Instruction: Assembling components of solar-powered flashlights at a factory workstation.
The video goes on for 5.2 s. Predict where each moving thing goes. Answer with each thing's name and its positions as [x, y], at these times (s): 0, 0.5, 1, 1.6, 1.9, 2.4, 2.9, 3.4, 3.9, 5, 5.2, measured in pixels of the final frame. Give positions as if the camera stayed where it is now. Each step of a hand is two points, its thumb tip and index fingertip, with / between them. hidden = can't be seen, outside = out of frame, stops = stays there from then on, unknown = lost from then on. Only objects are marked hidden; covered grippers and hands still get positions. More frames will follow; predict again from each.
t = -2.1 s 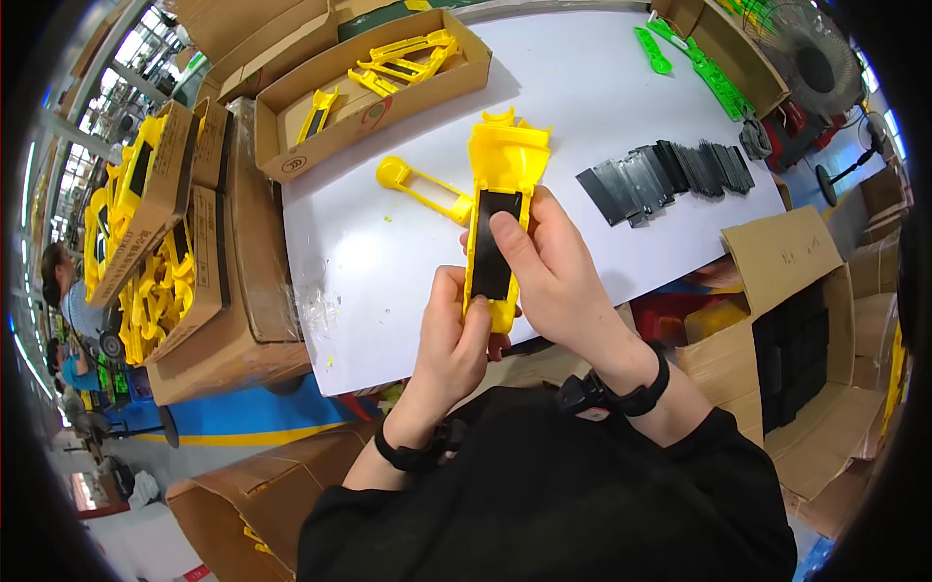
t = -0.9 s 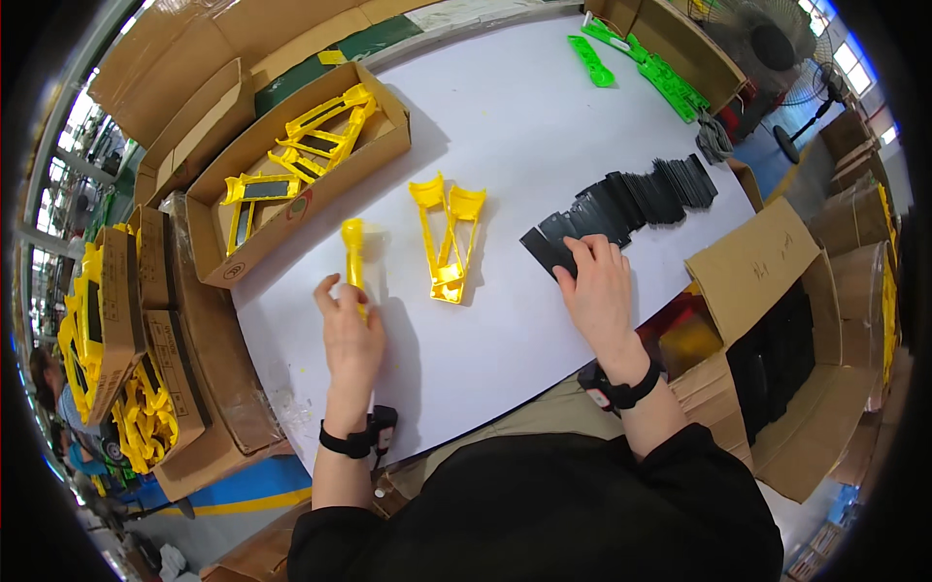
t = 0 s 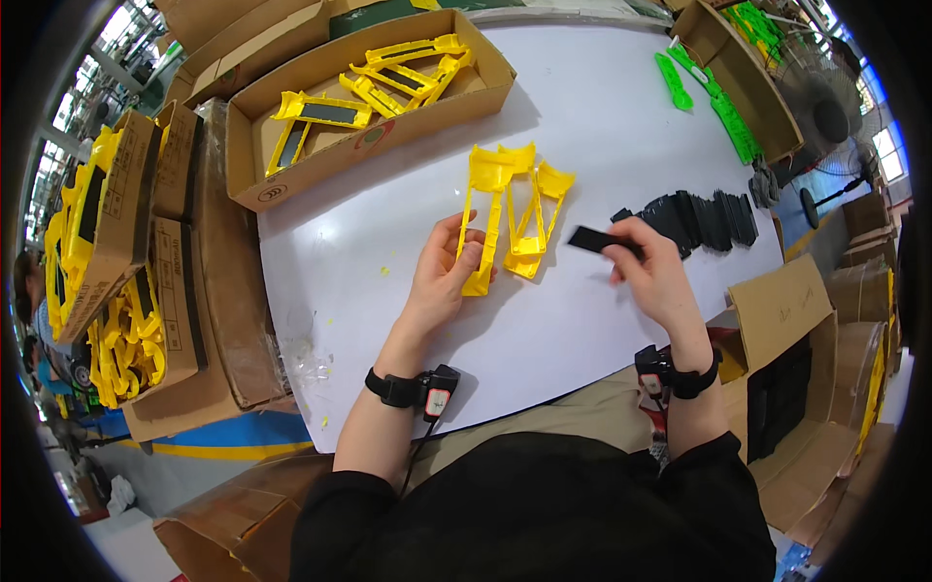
yellow flashlight shell: [484, 221] [499, 237] [482, 250] [479, 257] [480, 256] [480, 266] stops
black rectangular solar panel: [603, 243] [497, 248] [485, 264] [487, 271] [486, 272] [489, 281] [481, 280] [487, 285] stops
left hand: [477, 243]/[479, 226] [510, 271]/[502, 252] [482, 250]/[492, 246] [488, 249]/[496, 246] [485, 249]/[482, 258] [496, 257]/[501, 252] [478, 248]/[485, 238] [485, 249]/[496, 243] [489, 251]/[503, 255] [480, 247]/[500, 245] [482, 250]/[500, 245]
right hand: [604, 261]/[606, 249] [496, 252]/[511, 227] [498, 259]/[503, 239] [501, 261]/[498, 243] [500, 266]/[502, 245] [501, 263]/[506, 222] [472, 304]/[491, 225] [461, 321]/[495, 227] [467, 324]/[499, 230] [459, 339]/[504, 222] [460, 347]/[505, 226]

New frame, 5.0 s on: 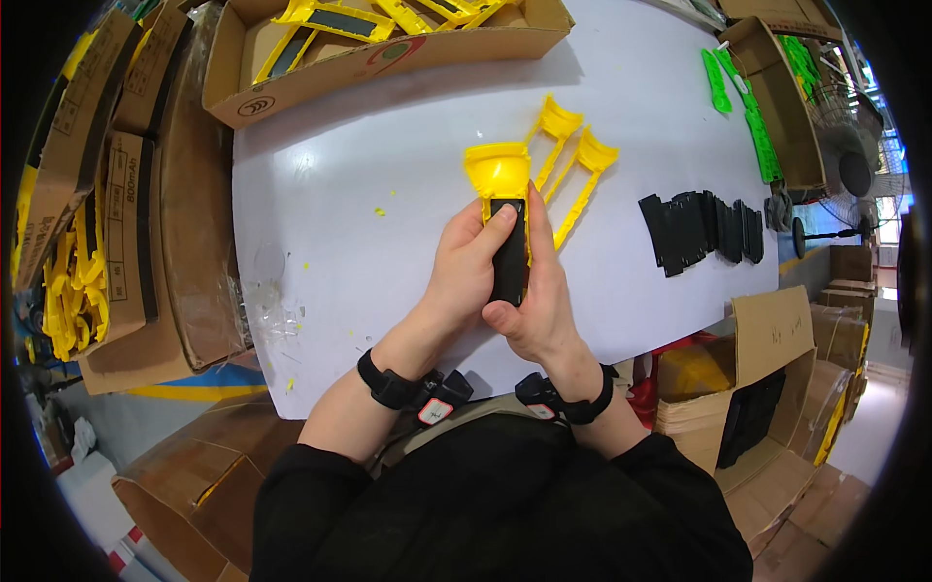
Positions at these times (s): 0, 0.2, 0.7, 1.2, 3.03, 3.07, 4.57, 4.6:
yellow flashlight shell: [504, 233] [504, 233] [505, 239] [490, 219] [490, 205] [490, 204] [504, 180] [504, 179]
black rectangular solar panel: [508, 252] [505, 254] [506, 253] [495, 233] [497, 222] [497, 221] [508, 192] [508, 192]
left hand: [504, 203]/[525, 206] [506, 207]/[526, 206] [513, 214]/[519, 209] [496, 197]/[495, 209] [488, 179]/[509, 201] [489, 180]/[510, 201] [503, 244]/[502, 220] [502, 244]/[502, 221]
right hand: [475, 316]/[538, 180] [474, 325]/[538, 186] [484, 287]/[532, 196] [496, 274]/[502, 224] [495, 259]/[504, 225] [496, 258]/[505, 226] [525, 244]/[526, 215] [525, 245]/[527, 216]

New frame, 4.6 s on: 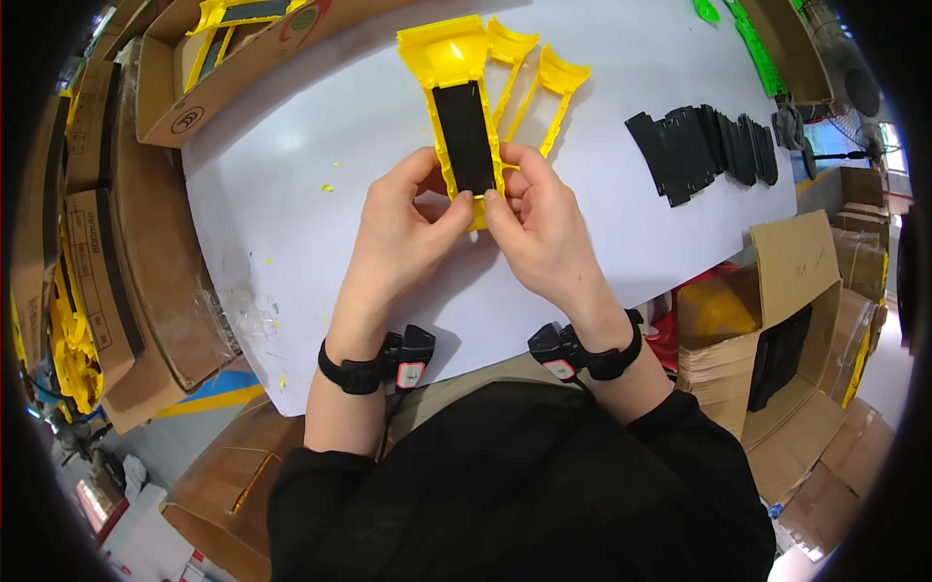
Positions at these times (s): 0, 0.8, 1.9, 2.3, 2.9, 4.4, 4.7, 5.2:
yellow flashlight shell: [460, 124] [457, 126] outside stops
yellow flashlight shell: [546, 109] [546, 109] [447, 133] [469, 154] [497, 165] [492, 177] [497, 180] [507, 186]
black rectangular solar panel: [466, 137] [457, 144] outside stops
black rectangular solar panel: hidden hidden [671, 155] [655, 140] [527, 154] [508, 198] [507, 205] [511, 207]
left hand: [466, 197]/[462, 171] [452, 193]/[447, 150] [470, 129]/[474, 116] [490, 163]/[482, 128] [521, 179]/[513, 163] [507, 166]/[513, 167] [505, 163]/[512, 161] [517, 171]/[526, 170]
right hand: [492, 193]/[490, 159] [462, 127]/[478, 134] [525, 224]/[532, 202] [647, 169]/[656, 147] [524, 170]/[557, 143] [496, 223]/[507, 176] [493, 234]/[523, 146] [529, 224]/[525, 140]

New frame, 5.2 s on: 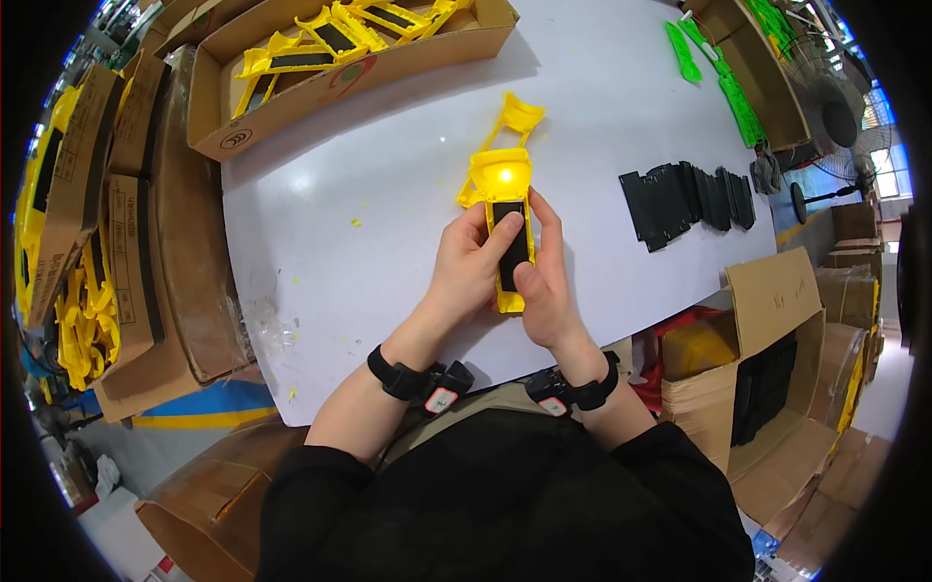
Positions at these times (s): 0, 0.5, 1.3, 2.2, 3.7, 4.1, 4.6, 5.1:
yellow flashlight shell: [508, 233] [504, 238] [499, 235] [494, 235] [489, 212] [480, 210] stops
black rectangular solar panel: [511, 246] [504, 253] [502, 249] [494, 254] [493, 227] [487, 227] stops
left hand: [517, 219]/[524, 219] [512, 213]/[515, 221] [506, 210]/[512, 217] [503, 209]/[508, 216] [482, 187]/[498, 209] [472, 189]/[494, 219] [467, 185]/[492, 211] [478, 193]/[492, 214]
right hand: [525, 259]/[525, 194] [519, 267]/[525, 195] [494, 286]/[524, 196] [478, 315]/[506, 210] [492, 253]/[507, 234] [493, 252]/[504, 236] [491, 252]/[508, 235] [491, 248]/[496, 237]

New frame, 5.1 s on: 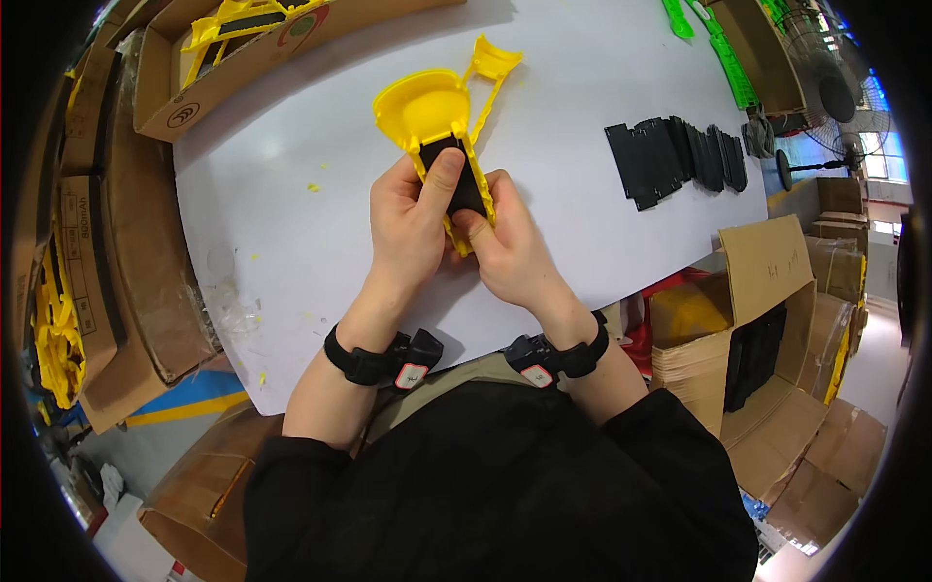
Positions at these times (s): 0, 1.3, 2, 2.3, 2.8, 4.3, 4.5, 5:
yellow flashlight shell: [446, 163] [463, 137] [471, 139] [476, 143] [534, 140] [525, 157] [520, 160] [510, 164]
black rectangular solar panel: [456, 178] [464, 147] [476, 151] [481, 153] [526, 153] [523, 167] [519, 170] [510, 178]
left hand: [447, 145]/[465, 169] [481, 167]/[471, 158] [480, 198]/[474, 170] [486, 204]/[478, 169] [488, 206]/[484, 161] [514, 232]/[513, 187] [532, 251]/[524, 188] [516, 231]/[521, 191]
right hand: [465, 208]/[470, 195] [475, 196]/[481, 175] [507, 201]/[502, 179] [509, 205]/[506, 181] [516, 192]/[521, 171] [532, 151]/[530, 144] [527, 153]/[520, 149] [517, 169]/[522, 167]

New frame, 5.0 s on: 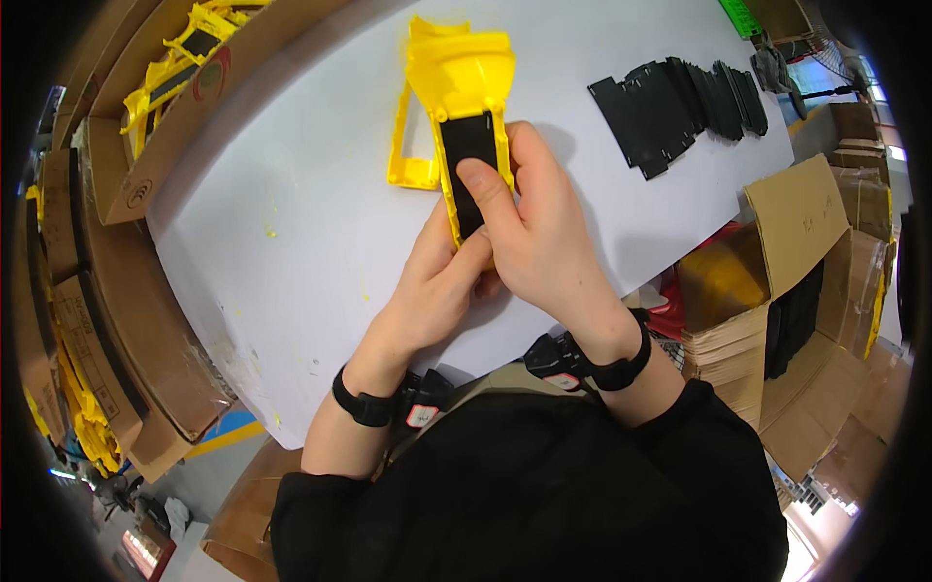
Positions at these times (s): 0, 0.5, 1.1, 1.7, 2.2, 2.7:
yellow flashlight shell: [470, 157] [471, 138] [509, 154] [512, 173] [485, 147] [91, 92]
black rectangular solar panel: [473, 175] [452, 168] [511, 177] [511, 193] [483, 179] [100, 106]
black rectangular solar panel: hidden hidden hidden hidden [624, 104] [619, 126]
left hand: [494, 236]/[496, 183] [494, 228]/[490, 192] [500, 223]/[493, 211] [472, 202]/[500, 197] [433, 190]/[449, 179] [144, 113]/[134, 120]
right hand: [475, 166]/[485, 159] [528, 123]/[498, 100] [498, 142]/[489, 134] [495, 141]/[487, 124] [584, 147]/[602, 110] [638, 161]/[653, 147]

